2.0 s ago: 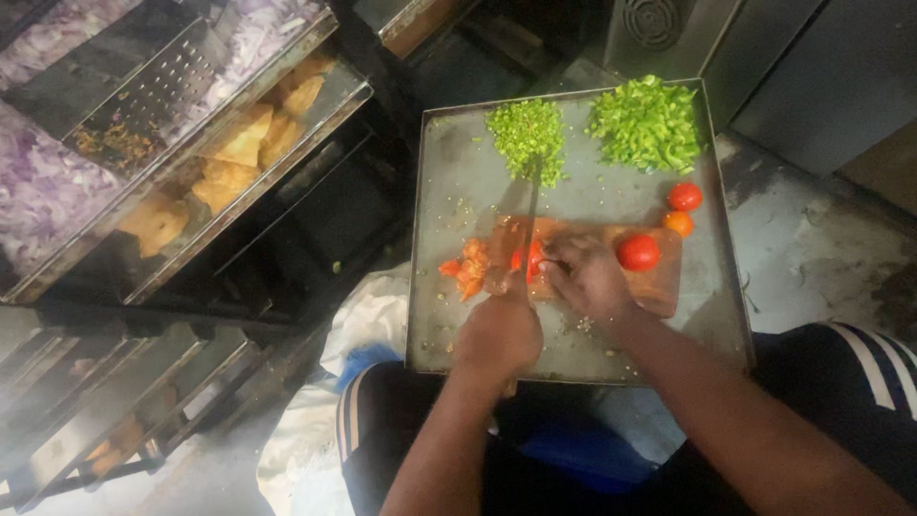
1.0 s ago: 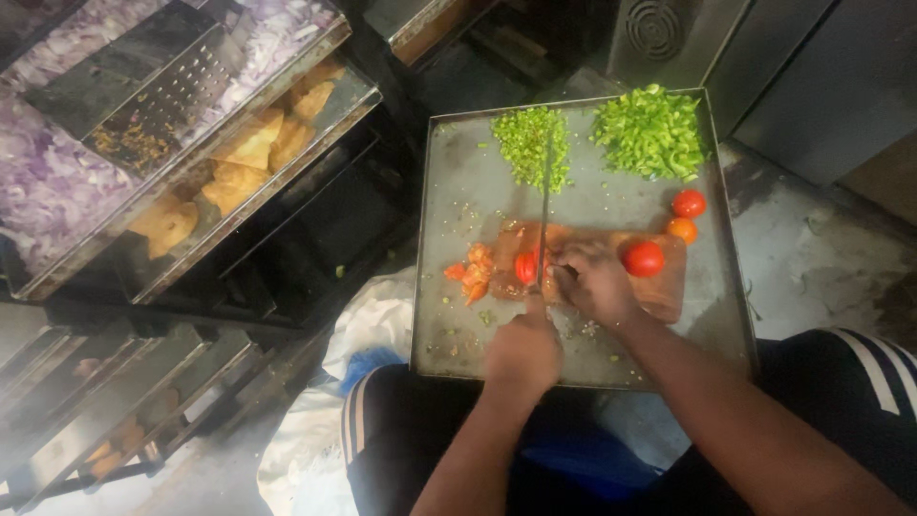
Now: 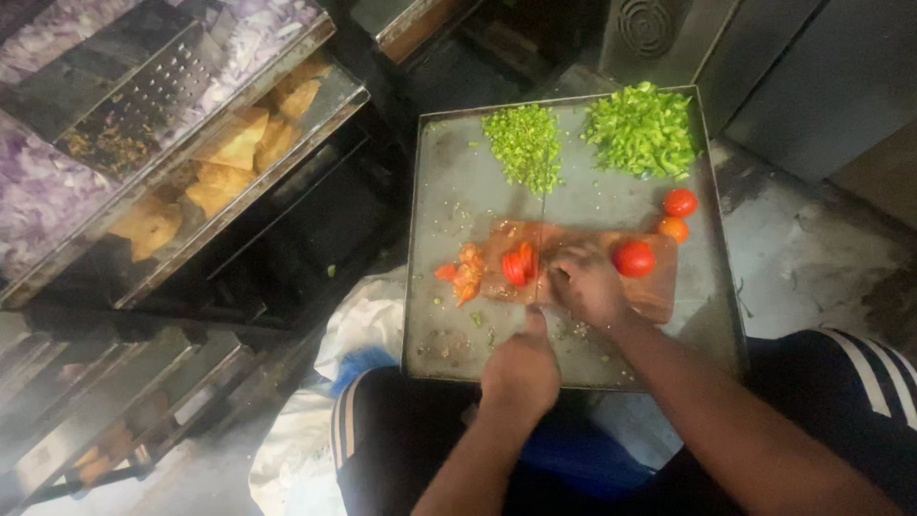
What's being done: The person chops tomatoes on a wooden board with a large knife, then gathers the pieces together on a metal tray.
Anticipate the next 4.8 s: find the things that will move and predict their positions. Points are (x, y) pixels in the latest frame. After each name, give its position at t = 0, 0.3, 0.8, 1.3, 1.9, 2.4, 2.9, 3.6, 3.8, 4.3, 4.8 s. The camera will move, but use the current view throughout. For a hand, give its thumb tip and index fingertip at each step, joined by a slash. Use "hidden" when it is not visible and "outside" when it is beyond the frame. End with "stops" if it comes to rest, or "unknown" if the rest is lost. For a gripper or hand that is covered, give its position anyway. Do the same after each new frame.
large knife: (540, 255) (541, 232) (470, 228) (489, 235) (498, 242) (487, 242) (514, 260) (522, 258) (534, 272) (533, 249) (537, 256)
red tomato: (523, 264) (522, 267) (520, 269) (524, 271) (531, 274) (538, 272) (546, 270) (533, 265) stops
left hand: (536, 350)/(524, 310) (544, 328)/(530, 312) (493, 319)/(465, 294) (506, 314)/(489, 308) (512, 318)/(494, 300) (507, 309)/(493, 300) (511, 331)/(496, 298) (515, 344)/(499, 315) (515, 374)/(502, 354) (525, 329)/(509, 313) (531, 342)/(517, 314)
right hand: (555, 274)/(555, 268) (551, 276)/(550, 266) (531, 283)/(528, 259) (538, 305)/(522, 263) (552, 297)/(536, 252) (520, 302)/(522, 265) (554, 289)/(553, 251) (549, 280)/(548, 267) stops

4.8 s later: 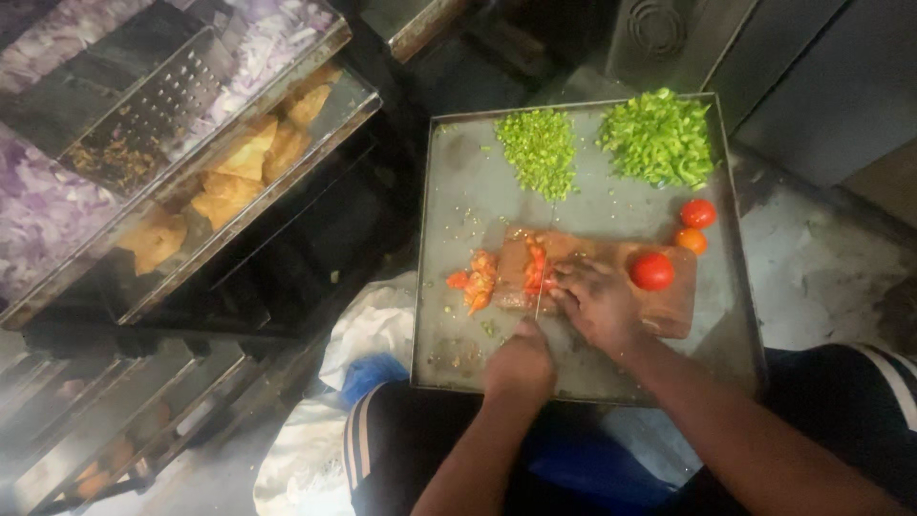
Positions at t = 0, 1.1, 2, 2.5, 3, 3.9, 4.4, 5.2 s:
large knife: (545, 265) (554, 265) (556, 258) (556, 261) (583, 265) (489, 250) (508, 248) (520, 248)
red tomato: (540, 274) (538, 272) (536, 270) (533, 270) (544, 271) (481, 278) stops
red tomato: (652, 271) (652, 271) (652, 271) (652, 271) hidden hidden (623, 278) (557, 283)
left hand: (538, 352)/(523, 323) (549, 346)/(532, 342) (551, 343)/(534, 342) (540, 362)/(530, 350) (579, 348)/(560, 335) (511, 330)/(492, 322) (523, 332)/(508, 331) (527, 320)/(512, 310)
right hand: (557, 293)/(558, 280) (563, 291)/(563, 284) (566, 291)/(569, 282) (565, 291)/(566, 284) (618, 267)/(616, 250) (633, 284)/(636, 253) (599, 284)/(617, 265) (554, 305)/(555, 258)

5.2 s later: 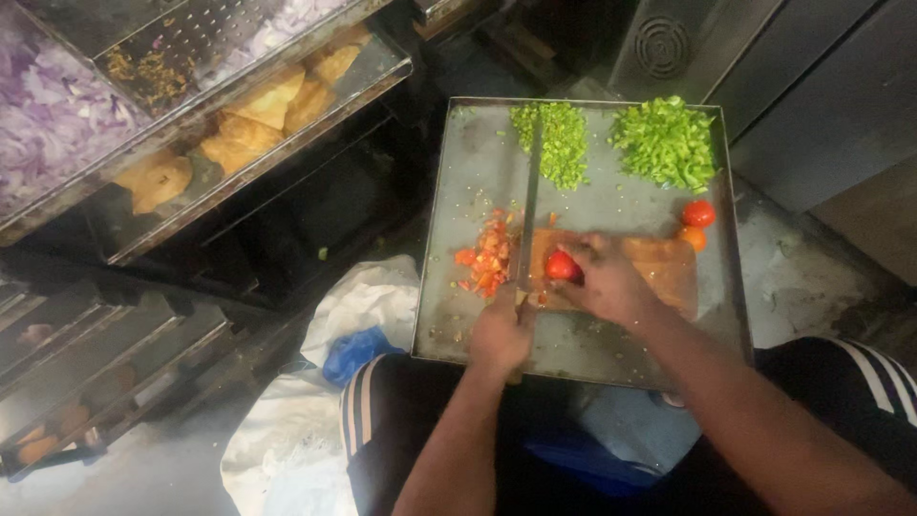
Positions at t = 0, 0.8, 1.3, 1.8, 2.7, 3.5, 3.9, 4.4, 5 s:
large knife: (529, 229) (546, 265) (551, 231) (555, 235) (553, 235) (561, 239) (564, 234) (567, 262) (568, 258)
left hand: (531, 301)/(515, 291) (534, 343)/(519, 330) (550, 316)/(531, 305) (555, 314)/(537, 310) (556, 318)/(541, 312) (563, 326)/(547, 325) (563, 331)/(550, 314) (571, 340)/(555, 337) (568, 330)/(550, 330)
right hand: (558, 287)/(562, 241) (571, 277)/(570, 254) (570, 273)/(569, 253) (570, 275)/(568, 253) (571, 276)/(568, 257) (578, 274)/(577, 259) (576, 278)/(575, 262) (581, 279)/(583, 266) (581, 282)/(582, 266)

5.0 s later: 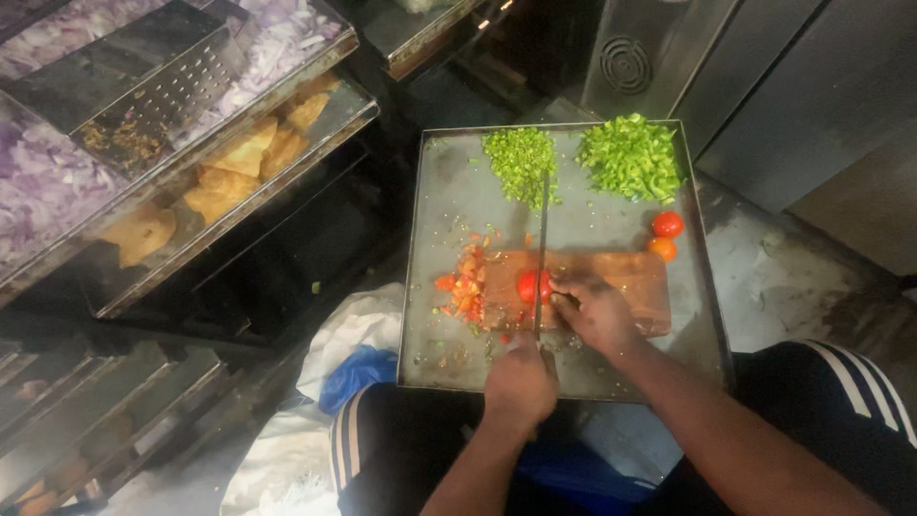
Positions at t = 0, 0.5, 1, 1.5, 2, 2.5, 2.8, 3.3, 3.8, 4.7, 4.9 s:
large knife: (540, 278) (544, 283) (536, 265) (536, 270) (539, 256) (538, 279) (545, 261) (504, 255) (509, 255) (513, 249) (494, 248)
left hand: (545, 349)/(529, 350) (549, 364)/(531, 360) (544, 347)/(529, 344) (541, 353)/(528, 353) (546, 346)/(529, 338) (545, 365)/(528, 360) (548, 341)/(533, 332) (521, 345)/(502, 338) (505, 345)/(492, 325) (498, 337)/(495, 324) (501, 332)/(483, 306)
right hand: (556, 300)/(556, 284) (558, 300)/(558, 282) (554, 303)/(554, 284) (556, 301)/(554, 285) (553, 297)/(555, 287) (557, 297)/(559, 289) (556, 298)/(553, 292) (556, 300)/(541, 264) (550, 298)/(531, 264) (560, 270)/(544, 253) (552, 265)/(551, 256)

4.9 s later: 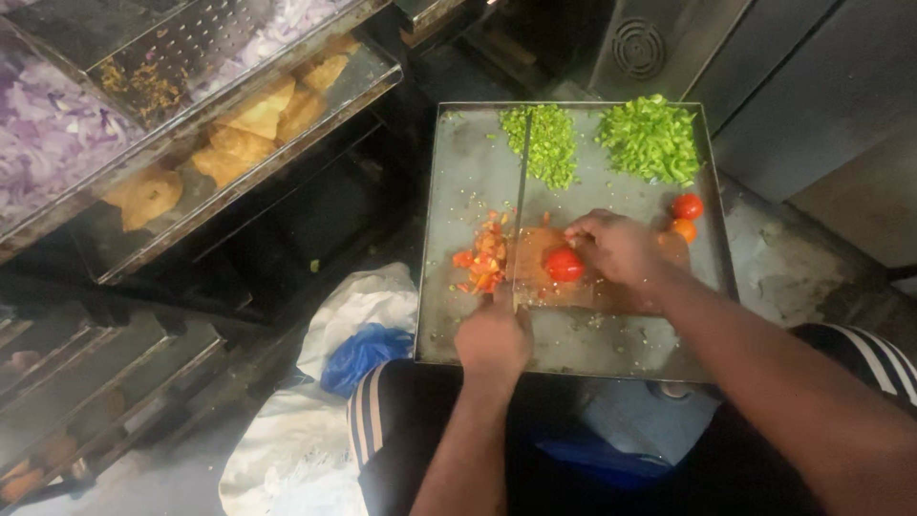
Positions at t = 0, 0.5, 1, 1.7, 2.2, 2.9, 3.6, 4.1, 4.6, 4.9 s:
large knife: (519, 222) (525, 233) (534, 238) (532, 242) (553, 256) (559, 243) (552, 237) (555, 281) (564, 250) (558, 296)
red tomato: (565, 265) (561, 266) (559, 266) (557, 260) (557, 264) (559, 261) (560, 256) (554, 259) (552, 253) (546, 254)
left hand: (524, 309)/(506, 282) (528, 313)/(508, 282) (540, 316)/(521, 303) (543, 323)/(527, 316) (557, 349)/(530, 323) (566, 317)/(544, 310) (559, 314)/(540, 317) (569, 356)/(552, 353) (573, 323)/(548, 312) (570, 378)/(548, 369)
right hand: (575, 243)/(572, 234) (578, 281)/(553, 249) (566, 283)/(559, 243) (573, 280)/(561, 250) (572, 280)/(558, 254) (570, 273)/(567, 259) (573, 274)/(569, 260) (569, 273)/(566, 260) (569, 271)/(570, 259) (568, 276)/(571, 271)

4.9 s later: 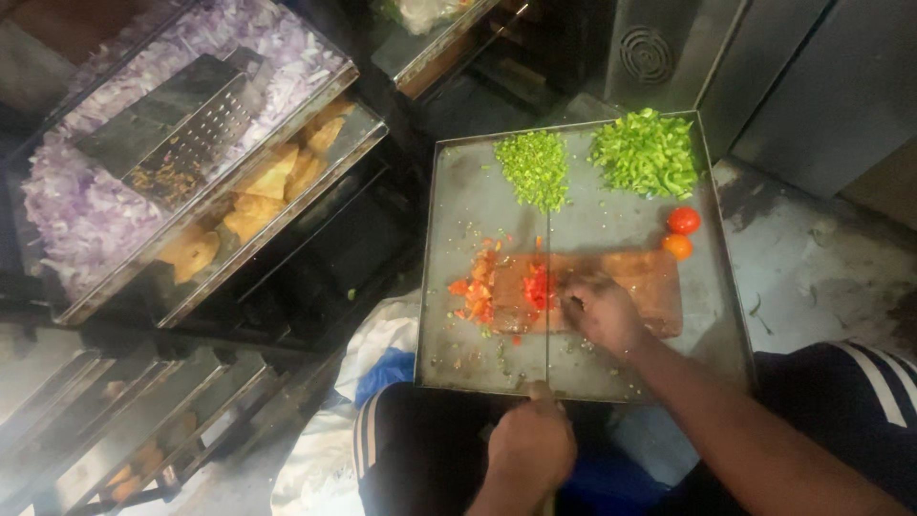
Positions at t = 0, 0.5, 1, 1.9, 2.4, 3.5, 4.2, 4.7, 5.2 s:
large knife: (547, 327) (547, 279) (550, 282) (553, 292) (565, 280) (577, 285) (494, 265) (464, 258) (511, 261)
red tomato: (539, 287) (537, 287) (536, 286) (536, 287) (536, 287) (536, 287) (536, 287) (479, 289) (482, 302)
left hand: (560, 407)/(542, 398) (558, 354)/(539, 350) (560, 369)/(552, 363) (553, 378)/(544, 368) (576, 365)/(561, 360) (575, 370)/(560, 362) (517, 330)/(504, 323) (492, 311)/(479, 307) (520, 334)/(506, 323)
right hand: (566, 305)/(569, 300) (562, 302)/(565, 297) (563, 303)/(563, 294) (563, 304)/(563, 299) (606, 280)/(600, 265) (613, 301)/(610, 274) (569, 253)/(567, 245) (533, 261)/(546, 248) (690, 265)/(674, 244)

